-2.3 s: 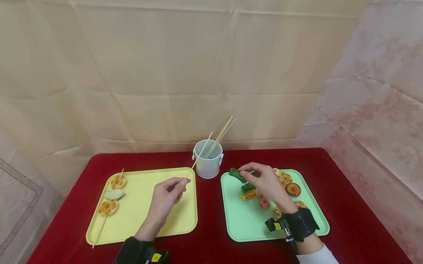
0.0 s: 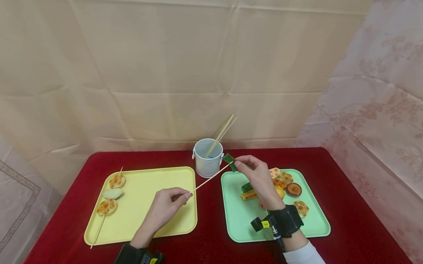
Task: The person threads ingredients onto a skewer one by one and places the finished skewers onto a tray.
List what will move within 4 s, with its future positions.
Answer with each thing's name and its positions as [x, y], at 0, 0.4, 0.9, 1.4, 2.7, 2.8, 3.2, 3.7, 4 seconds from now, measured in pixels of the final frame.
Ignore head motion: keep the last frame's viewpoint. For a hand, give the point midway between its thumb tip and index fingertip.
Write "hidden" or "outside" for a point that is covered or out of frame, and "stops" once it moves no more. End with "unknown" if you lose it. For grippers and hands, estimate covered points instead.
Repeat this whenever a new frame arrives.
wooden skewer: [204, 183] [204, 183] [205, 183] [207, 185] [211, 178] [211, 178] [211, 175] [206, 178] [206, 179]
green pepper piece: [231, 162] [230, 162] [227, 163] [220, 169] [210, 178] [209, 180] [206, 184] [202, 185] [201, 187]
left hand: [192, 196] [193, 196] [195, 196] [200, 198] [208, 190] [207, 190] [206, 189] [201, 193] [199, 194]
right hand: [236, 161] [237, 161] [234, 163] [227, 167] [217, 176] [216, 178] [213, 181] [228, 168] [241, 170]

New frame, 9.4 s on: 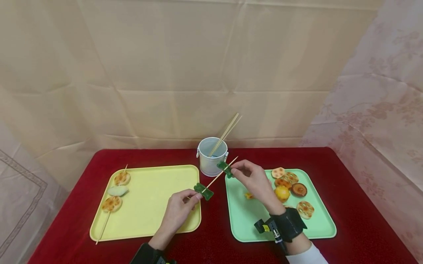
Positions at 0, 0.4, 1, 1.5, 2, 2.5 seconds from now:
green pepper piece: [225, 169] [219, 175] [212, 181] [210, 183] stops
right hand: [232, 170] [225, 176] [218, 182] [216, 184] [225, 178] [246, 177]

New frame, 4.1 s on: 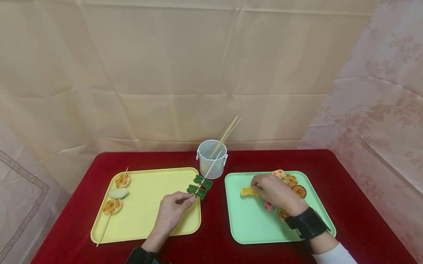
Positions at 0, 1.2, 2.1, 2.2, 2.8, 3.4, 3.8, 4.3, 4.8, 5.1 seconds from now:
wooden skewer: [201, 185] [207, 191] [211, 197] stops
green pepper piece: [197, 191] [201, 197] [205, 203] stops
green pepper piece: [204, 182] [209, 188] [213, 195] [213, 195] [213, 195] [213, 194] stops
yellow pepper piece: [250, 191] [240, 168] [240, 166] [240, 166] [237, 168] [231, 173] [224, 179] [220, 185] [218, 187] [216, 185]
left hand: [196, 198] [200, 204] [203, 209] stops
right hand: [252, 190] [246, 168] [247, 166] [246, 166] [244, 168] [237, 173] [231, 179] [226, 185] [224, 187] [228, 184]

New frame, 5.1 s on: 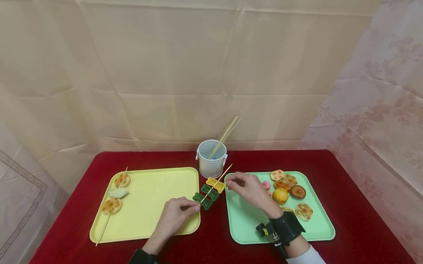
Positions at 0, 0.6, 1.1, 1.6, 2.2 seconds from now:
wooden skewer: [208, 194] [173, 195] [143, 197] [135, 200] [133, 203]
green pepper piece: [202, 201] [170, 200] [142, 199] [135, 201] [133, 203]
green pepper piece: [210, 192] [176, 190] [146, 189] [137, 191] [136, 194]
yellow pepper piece: [215, 185] [181, 180] [149, 180] [140, 182] [138, 186]
left hand: [201, 207] [169, 208] [143, 208] [135, 210] [131, 215]

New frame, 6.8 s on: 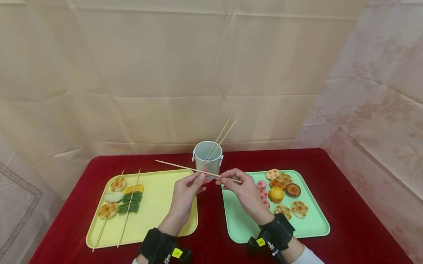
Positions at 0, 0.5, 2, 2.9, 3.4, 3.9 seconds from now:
wooden skewer: [198, 171] [189, 168] [199, 170] [200, 181] [207, 186] [207, 187]
pink meatball: [262, 185] [262, 185] [261, 185] [246, 169] [237, 164] [237, 163]
left hand: [206, 173] [207, 176] [191, 185] [196, 190] [198, 197] [198, 199]
right hand: [222, 177] [215, 184] [258, 183] [245, 165] [239, 159] [239, 159]

